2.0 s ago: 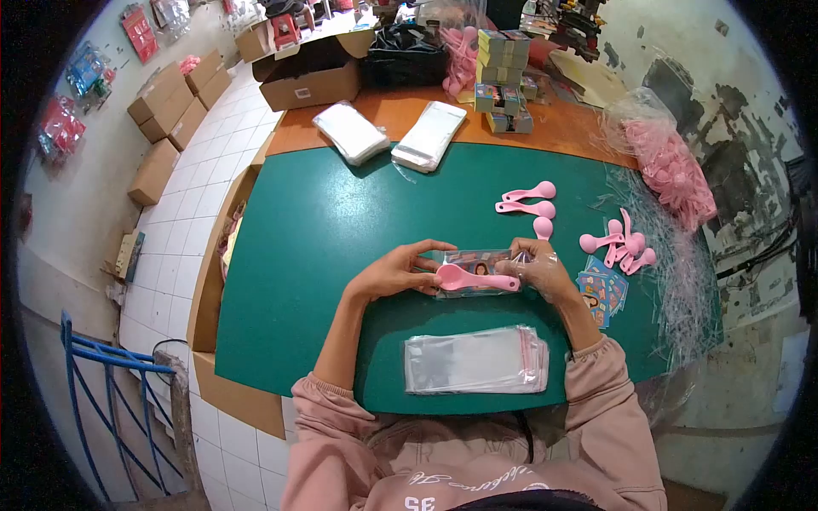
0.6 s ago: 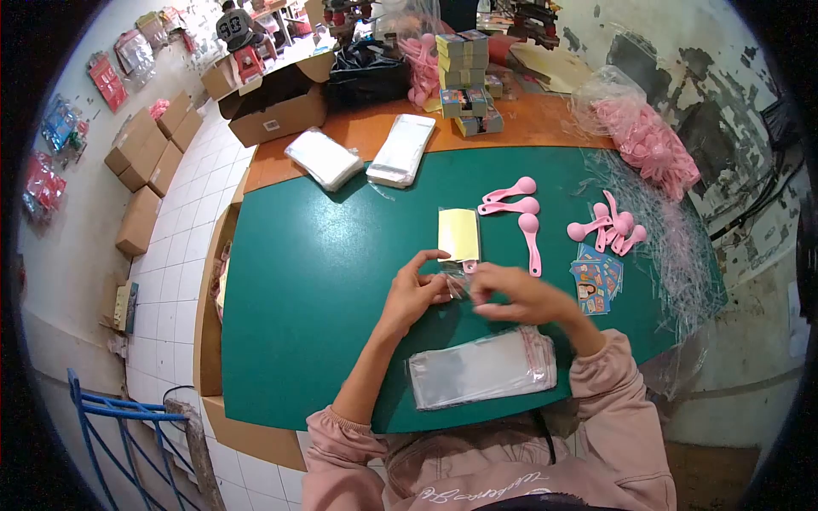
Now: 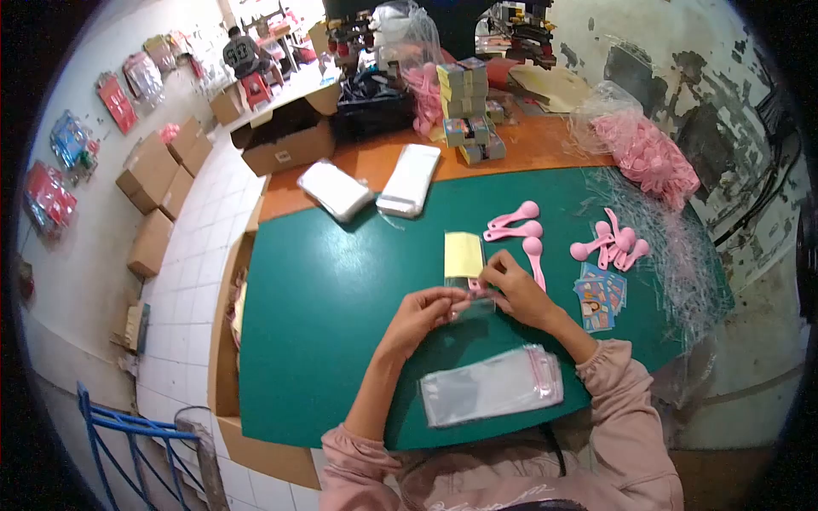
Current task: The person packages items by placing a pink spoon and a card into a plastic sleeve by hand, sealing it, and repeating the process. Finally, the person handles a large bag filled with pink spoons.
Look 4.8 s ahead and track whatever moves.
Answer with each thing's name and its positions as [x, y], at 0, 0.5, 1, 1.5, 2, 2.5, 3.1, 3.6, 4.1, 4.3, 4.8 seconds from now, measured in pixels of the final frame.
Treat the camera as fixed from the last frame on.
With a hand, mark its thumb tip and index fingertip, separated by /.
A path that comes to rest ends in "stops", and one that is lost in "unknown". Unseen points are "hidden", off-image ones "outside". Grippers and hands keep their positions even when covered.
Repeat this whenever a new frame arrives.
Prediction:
clear plastic sleeve: [465, 270] [472, 266] [470, 266] [390, 256] [263, 299] stops
picture card with yellow back: [463, 255] [470, 260] [468, 262] [388, 252] [262, 295] stops
pink plastic spoon: [536, 261] [536, 261] [536, 261] [536, 261] [531, 244] [525, 259] [521, 295] [515, 273] [515, 283] [495, 295] [448, 327]
clear plastic sleeve: hidden hidden hidden hidden hidden [488, 364] [461, 338] [466, 335] [467, 325] [469, 326] [461, 301]
left hand: [448, 300]/[462, 296] [462, 304]/[458, 299] [456, 297]/[449, 291] [382, 283]/[377, 259] [402, 306]/[401, 297] [494, 351]/[488, 345] [467, 304]/[463, 302] [471, 308]/[463, 284] [465, 298]/[466, 284] [472, 304]/[475, 290] [451, 273]/[471, 275]
right hand: [482, 301]/[479, 277] [493, 296]/[495, 292] [493, 284]/[499, 285] [515, 273]/[525, 251] [535, 257]/[538, 247] [540, 243]/[547, 234] [522, 265]/[527, 261] [539, 251]/[547, 245] [532, 258]/[539, 250] [516, 271]/[517, 264] [557, 304]/[549, 282]

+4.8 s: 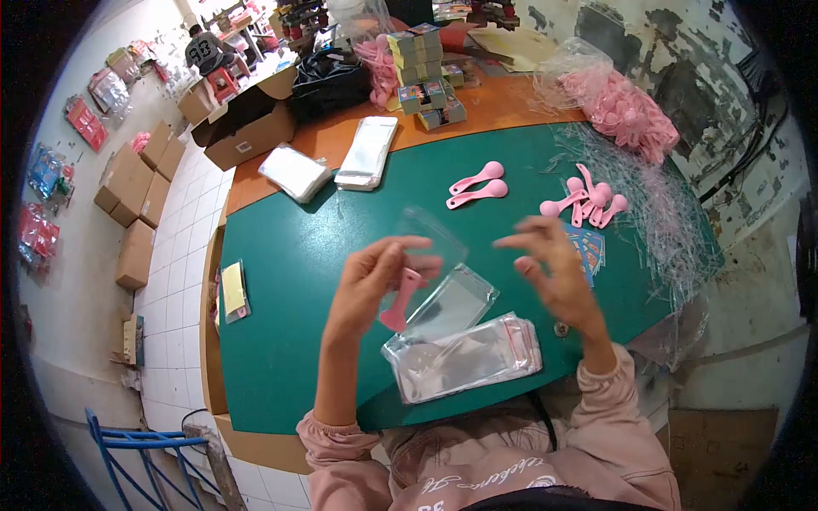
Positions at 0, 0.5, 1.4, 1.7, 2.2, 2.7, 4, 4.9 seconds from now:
pink plastic spoon: [403, 299] [380, 303] [402, 308] [412, 312] [429, 288] hidden [442, 253] [452, 246]
clear plastic sleeve: [413, 271] [404, 277] [421, 293] [429, 303] [441, 274] [430, 231] [431, 241] [434, 230]
picture card with yellow back: hidden [563, 237] [462, 272] [453, 287] [435, 267] [425, 215] [426, 224] [432, 224]
left hand: [397, 243]/[422, 243] [404, 249]/[421, 253] [432, 268]/[437, 263] [435, 275]/[429, 247] [407, 278]/[408, 246] [409, 261]/[403, 243] [423, 273]/[436, 264] [421, 267]/[416, 265]
right hand: [515, 267]/[509, 244] [593, 244]/[594, 232] [461, 262]/[458, 245] [446, 277]/[453, 263] [464, 267]/[471, 264] [442, 270]/[432, 246] [546, 218]/[544, 182] [458, 249]/[459, 253]

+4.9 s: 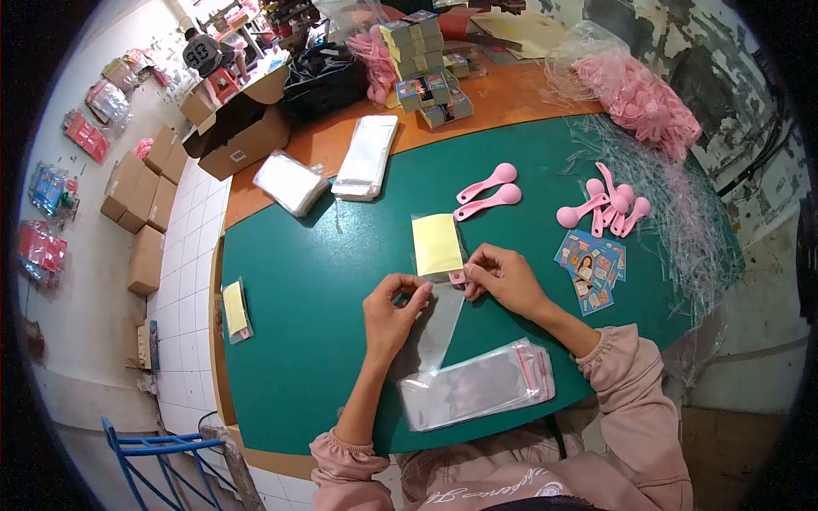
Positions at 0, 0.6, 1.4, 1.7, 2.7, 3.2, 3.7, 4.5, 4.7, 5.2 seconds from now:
clear plastic sleeve: [438, 250] [436, 252] [270, 287] [251, 294] stops
picture card with yellow back: [436, 244] [433, 246] [266, 283] [247, 291] stops
pink plastic spoon: [488, 202] [488, 202] [476, 207] [484, 207] [485, 272] [479, 257] [464, 273] [387, 325] [395, 323] [405, 323]
clear plastic sleeve: [428, 333] [428, 333] [428, 333] [433, 327] [430, 318] [424, 316] [429, 318] [392, 327] [395, 329] [402, 328]
picture card with yellow back: hidden hidden hidden hidden hidden hidden hidden [583, 256] [592, 259] [466, 278]
left hand: [425, 289]/[420, 285] [422, 282]/[412, 278] [266, 293]/[253, 288] [420, 299]/[406, 284] [426, 286]/[418, 263] [427, 280]/[417, 258] [440, 287]/[434, 259] [394, 270]/[416, 274] [411, 273]/[426, 271] [419, 274]/[431, 271]
right hand: [465, 269]/[468, 272] [465, 270]/[465, 263] [487, 217]/[474, 202] [491, 226]/[482, 207] [493, 242]/[495, 237] [495, 232]/[497, 229] [477, 251]/[485, 231] [597, 267]/[606, 244] [612, 253]/[615, 241] [488, 261]/[471, 246]

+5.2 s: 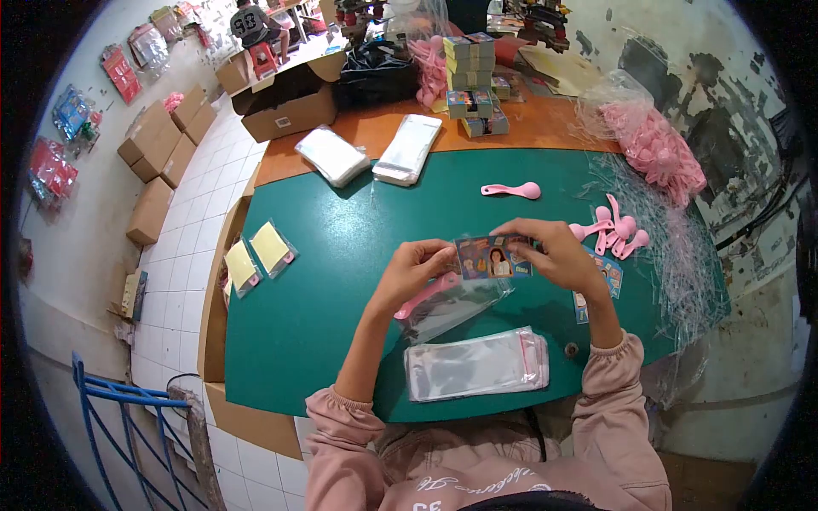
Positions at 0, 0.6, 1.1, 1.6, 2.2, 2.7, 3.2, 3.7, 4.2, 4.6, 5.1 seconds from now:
pink plastic spoon: [426, 295] [449, 299] [457, 278] hidden hidden [461, 301] [455, 305] [471, 311] [478, 317] stops
clear plastic sleeve: [441, 281] [460, 286] [465, 273] [468, 272] [441, 292] [445, 290] [442, 294] [451, 302] stops
picture card with yellow back: [493, 257] [466, 280] [456, 265] [457, 240] [438, 273] [439, 268] [437, 271] [448, 279] [451, 285] stops
left hand: [450, 249]/[458, 252] [448, 277]/[448, 252] [428, 273]/[433, 243] [433, 268]/[430, 252] [419, 318]/[412, 293] [427, 323]/[413, 285] [423, 319]/[439, 296] [431, 330]/[451, 312] [445, 338]/[439, 334] [443, 331]/[434, 327] [447, 317]/[431, 291]
right hand: [514, 245]/[502, 231] [480, 275]/[487, 268] [487, 267]/[491, 267] [482, 273]/[480, 259] [441, 350]/[444, 332] [438, 353]/[438, 337] [584, 227]/[582, 223] [479, 328]/[478, 314] [481, 312]/[483, 314] [484, 308]/[488, 306] [486, 311]/[479, 289]

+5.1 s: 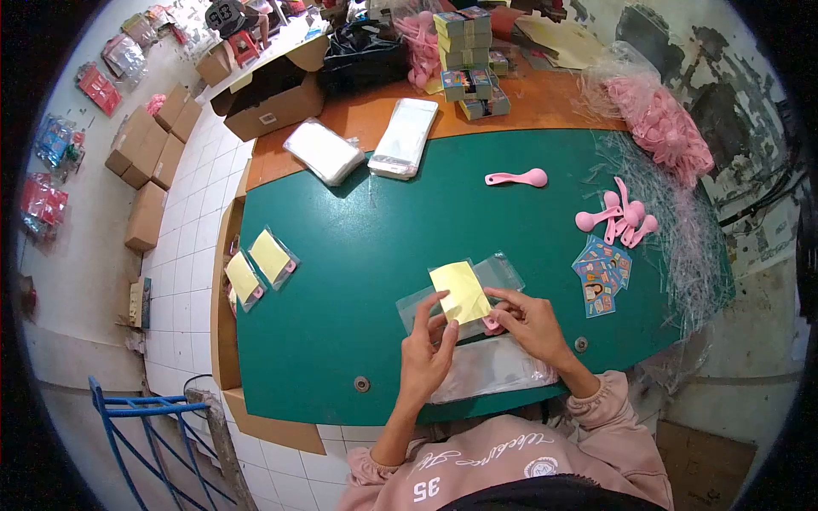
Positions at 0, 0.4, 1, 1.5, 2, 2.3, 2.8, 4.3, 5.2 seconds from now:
clear plastic sleeve: [463, 298] [453, 303] [283, 258] [239, 235] hidden hidden hidden hidden hidden
picture card with yellow back: [460, 291] [451, 298] [279, 255] [235, 232] hidden hidden hidden hidden hidden
pink plastic spoon: [516, 178] [516, 178] [516, 178] [516, 178] [516, 178] [501, 190] [515, 248] [469, 294] [447, 311]
left hand: [458, 324]/[440, 297] [443, 318]/[415, 288] [278, 268]/[261, 257] [245, 245]/[220, 230] [266, 264]/[254, 253] [455, 286]/[453, 270] [474, 275]/[466, 266] [481, 264]/[495, 272] [474, 273]/[488, 278]
right hand: [496, 314]/[488, 290] [491, 325]/[484, 298] [511, 278]/[504, 261] [526, 288]/[521, 271] [529, 207]/[524, 187] [507, 201]/[496, 177] [534, 230]/[532, 208] [527, 277]/[515, 252] [560, 267]/[555, 252]

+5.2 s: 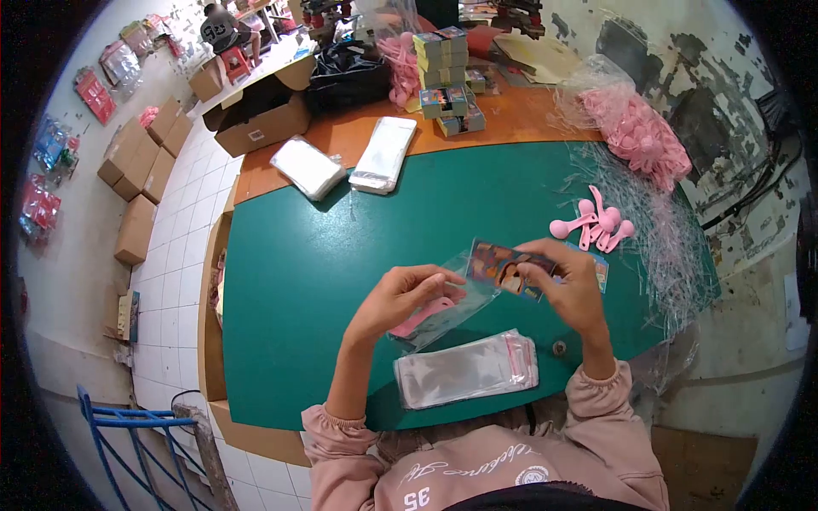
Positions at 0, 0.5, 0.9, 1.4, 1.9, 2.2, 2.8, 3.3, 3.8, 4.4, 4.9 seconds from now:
pink plastic spoon: [422, 316] [427, 317] [425, 316] [444, 323] [442, 302] [458, 283] hidden hidden [469, 310] [463, 314] [458, 318]
clear plastic sleeve: [436, 298] [439, 304] [437, 303] [455, 308] [450, 289] [467, 275] [431, 274] [430, 292] [450, 295] [442, 295] [441, 298]
picture card with yellow back: [509, 270] [495, 290] [497, 281] [477, 301] [448, 284] [454, 269] [429, 256] [429, 280] [444, 280] [438, 283] [438, 286]
left hand: [445, 276]/[460, 282] [448, 281]/[458, 288] [448, 278]/[460, 287] [460, 298]/[459, 259] [415, 306]/[411, 261] [414, 295]/[401, 255] [412, 323]/[400, 294] [423, 318]/[412, 284] [457, 321]/[459, 297] [439, 334]/[442, 314] [440, 336]/[439, 313]
right hand: [528, 267]/[523, 254] [514, 276]/[504, 264] [516, 274]/[507, 261] [473, 298]/[474, 286] [479, 285]/[489, 282] [476, 273]/[484, 266] [435, 332]/[437, 316] [433, 343]/[435, 333] [498, 352]/[502, 339] [462, 358]/[458, 340] [448, 362]/[451, 353]

